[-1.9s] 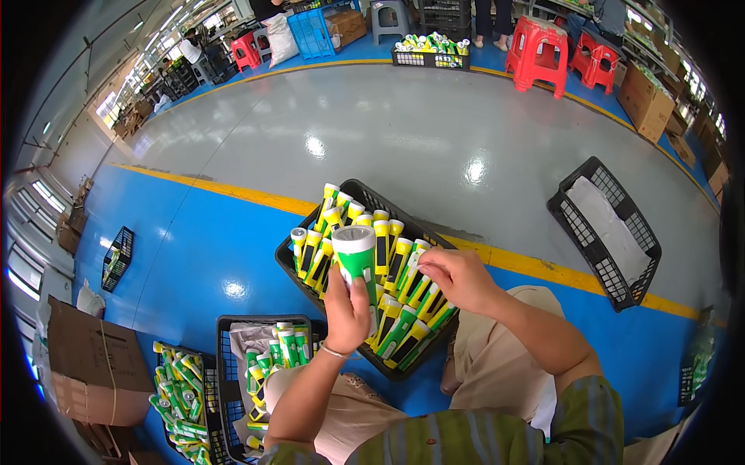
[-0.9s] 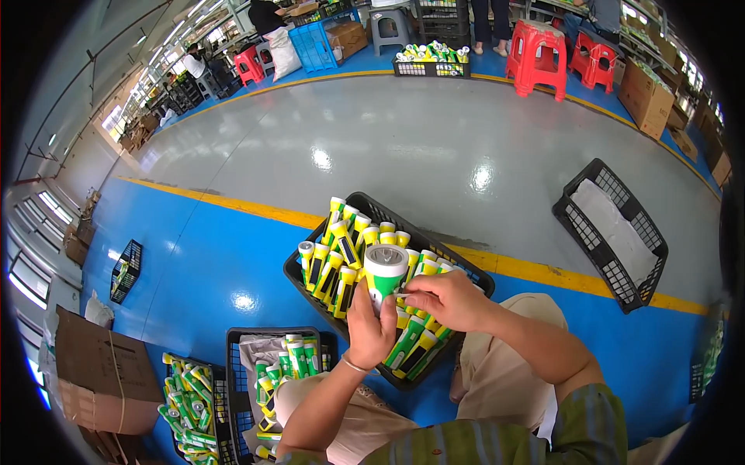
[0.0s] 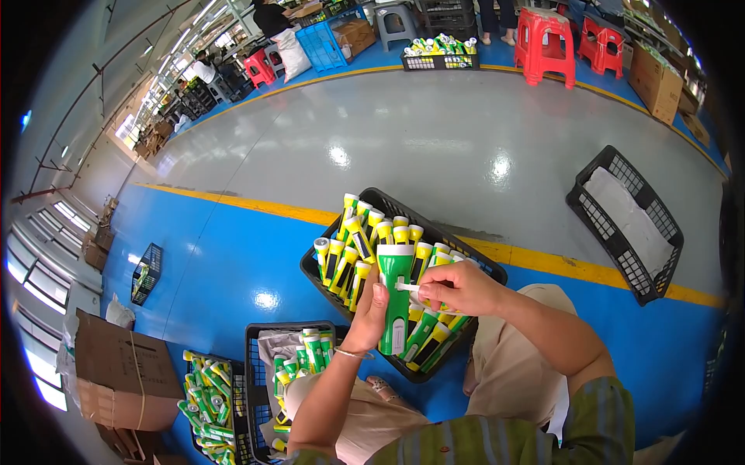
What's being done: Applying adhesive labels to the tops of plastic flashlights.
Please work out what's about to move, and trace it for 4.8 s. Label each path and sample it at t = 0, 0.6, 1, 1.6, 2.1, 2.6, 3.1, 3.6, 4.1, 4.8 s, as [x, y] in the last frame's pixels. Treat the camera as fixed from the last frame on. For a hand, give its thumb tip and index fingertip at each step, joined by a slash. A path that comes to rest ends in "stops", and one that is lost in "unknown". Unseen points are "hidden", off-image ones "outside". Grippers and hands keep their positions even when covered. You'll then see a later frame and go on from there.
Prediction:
green and yellow flashlight: [395, 295] [401, 300] [323, 280] [285, 360] [276, 355] [276, 355] [276, 355] [276, 355] [276, 355] hidden
green and yellow flashlight: hidden hidden hidden hidden [343, 276] [354, 278] [351, 279] [350, 282] [333, 301] [302, 320]
roll of white adhesive labels: [430, 287] [433, 285] [385, 265] [380, 297] [399, 283] [376, 277] [377, 279] [385, 271] [366, 295] [376, 284]
left hand: [375, 283]/[389, 264] [403, 296]/[402, 277] [364, 280]/[350, 256] [291, 356]/[276, 355] [352, 276]/[344, 268] [372, 291]/[364, 277] [371, 299]/[358, 277] [365, 296]/[359, 287] [350, 305]/[341, 298] [290, 308]/[270, 300]
right hand: [422, 289]/[423, 297] [421, 297]/[424, 293] [384, 277]/[378, 271] [378, 305]/[381, 306] [399, 288]/[401, 287] [376, 286]/[376, 284] [374, 292]/[374, 290] [370, 290]/[377, 286] [360, 308]/[360, 307] [376, 294]/[378, 293]

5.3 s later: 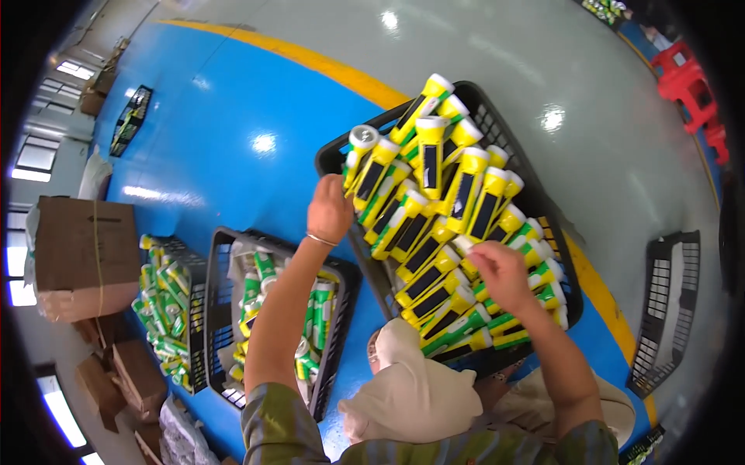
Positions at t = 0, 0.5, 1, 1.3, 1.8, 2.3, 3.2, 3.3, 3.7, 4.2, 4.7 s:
green and yellow flashlight: [430, 157] [448, 205] [452, 261] [441, 260] [434, 284] [285, 278] [265, 270] stops
green and yellow flashlight: [399, 223] [399, 223] [399, 223] [399, 223] [399, 223] [399, 223] [421, 252] [427, 263] [432, 278] stops
roll of white adhesive labels: [467, 248] [510, 215] [494, 253] [498, 247] [480, 264] [405, 316] [467, 254] [459, 256] [461, 265] stops
left hand: [358, 196]/[346, 177] [444, 217]/[448, 184] [463, 274]/[457, 230] [446, 267]/[431, 227] [439, 275]/[442, 244] [287, 263]/[278, 264] [416, 245]/[425, 224] [425, 259]/[433, 236] [440, 289]/[435, 240] [438, 295]/[423, 237] [432, 283]/[421, 248]
right hand: [473, 256]/[475, 252] [501, 241]/[503, 238] [470, 269]/[473, 267] [462, 273]/[474, 262] [457, 283]/[463, 278] [391, 343]/[394, 339] [464, 266]/[466, 263] [457, 269]/[457, 265] [448, 281]/[448, 278] [446, 285]/[448, 282] [445, 284]/[452, 277]

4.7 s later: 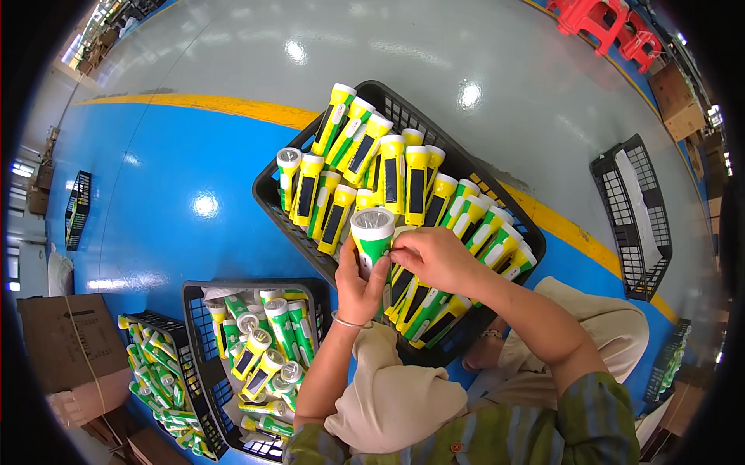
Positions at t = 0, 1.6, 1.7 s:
green and yellow flashlight: [372, 248] [221, 358] [221, 358]
roll of white adhesive labels: [406, 237] [437, 204] [440, 202]
left hand: [386, 261]/[364, 233] [410, 180]/[381, 154] [409, 179]/[382, 153]
right hand: [397, 257]/[402, 249] [431, 220]/[434, 217] [435, 217]/[437, 214]

